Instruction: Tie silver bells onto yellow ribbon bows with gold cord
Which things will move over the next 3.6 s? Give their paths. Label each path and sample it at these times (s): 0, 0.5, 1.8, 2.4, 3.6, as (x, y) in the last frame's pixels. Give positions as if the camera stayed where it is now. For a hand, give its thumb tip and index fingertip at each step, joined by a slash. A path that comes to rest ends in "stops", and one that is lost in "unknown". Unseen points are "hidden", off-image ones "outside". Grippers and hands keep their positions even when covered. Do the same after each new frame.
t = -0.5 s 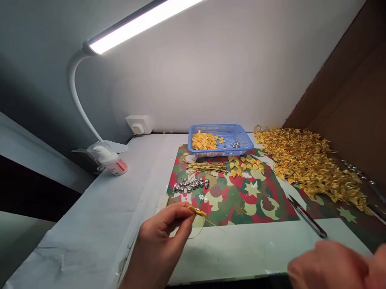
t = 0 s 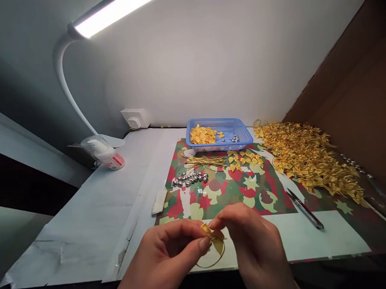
yellow ribbon bow with silver bell and gold loop: (212, 235) (210, 227) stops

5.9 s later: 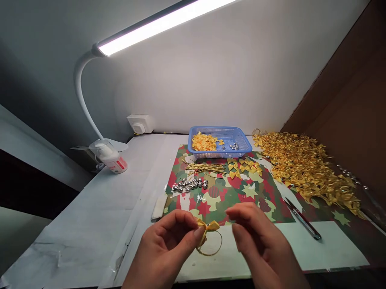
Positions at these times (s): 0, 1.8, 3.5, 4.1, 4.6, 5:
left hand: (209, 223)/(201, 231) (207, 234)/(205, 234) (203, 225)/(202, 235) (206, 223)/(202, 237) (209, 226)/(210, 235) (212, 229)/(215, 231)
right hand: (240, 227)/(229, 228) (231, 224)/(222, 231) (216, 230)/(207, 234) (216, 228)/(210, 236) (212, 228)/(206, 235) (209, 224)/(201, 234)

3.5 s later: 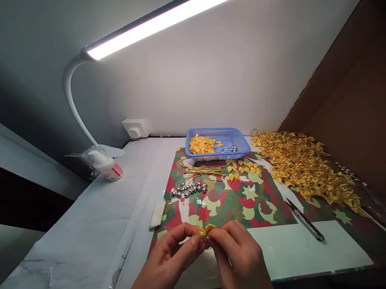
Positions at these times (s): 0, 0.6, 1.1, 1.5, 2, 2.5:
left hand: (203, 234)/(203, 244) (206, 231)/(203, 247) (209, 235)/(211, 244) (213, 237)/(216, 239) (207, 234)/(199, 248) (202, 231)/(199, 240)
right hand: (218, 237)/(208, 243) (218, 236)/(211, 245) (214, 236)/(207, 244) (210, 232)/(202, 243) (240, 200)/(240, 212) (245, 197)/(241, 209)

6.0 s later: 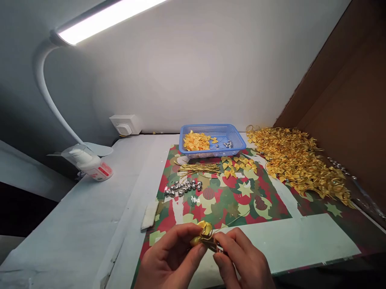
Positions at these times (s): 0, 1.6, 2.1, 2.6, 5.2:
yellow ribbon bow with silver bell and gold loop: hidden (207, 243) (207, 240) (207, 253) (321, 188)
red and black thread snips: (215, 245) (272, 196) stops
right hand: (218, 256)/(208, 240) (217, 239)/(215, 251) (216, 240)/(214, 248) (220, 241)/(217, 250) (340, 179)/(332, 183)

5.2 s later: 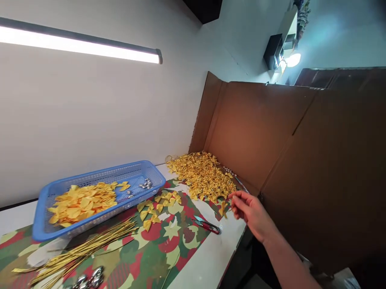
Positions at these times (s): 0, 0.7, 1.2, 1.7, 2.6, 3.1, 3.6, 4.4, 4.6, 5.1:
yellow ribbon bow with silver bell and gold loop: (224, 206) (232, 195) hidden hidden hidden hidden hidden hidden hidden hidden
thin gold thread with needle: (172, 265) (172, 265) (172, 265) (172, 265) (172, 265) (172, 265) (172, 265) outside outside outside
right hand: (229, 195)/(228, 199) (233, 183)/(232, 186) (235, 197)/(234, 193) (193, 272)/(186, 263) (195, 282)/(187, 280) (194, 285)/(184, 283) (195, 285)/(184, 284) (185, 271)/(175, 274) (183, 273)/(184, 283) (187, 269)/(186, 279)

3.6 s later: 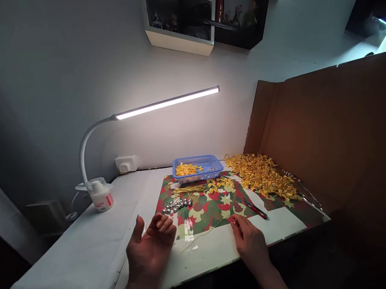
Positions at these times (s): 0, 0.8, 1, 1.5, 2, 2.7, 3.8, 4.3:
thin gold thread with needle: (203, 234) (206, 234) (205, 237) (209, 230) (208, 227) (206, 224) (203, 228) (211, 224)
left hand: (144, 217)/(153, 218) (159, 217)/(157, 217) (183, 262)/(178, 246) (190, 245)/(186, 251) (183, 241)/(185, 239) (176, 227)/(188, 231) (166, 233)/(169, 225) (191, 223)/(190, 232)
right hand: (236, 221)/(230, 219) (231, 215)/(225, 213) (230, 215)/(230, 221) (232, 211)/(231, 217) (230, 212)/(226, 214) (231, 214)/(229, 219) (233, 209)/(233, 215) (231, 211)/(232, 216)

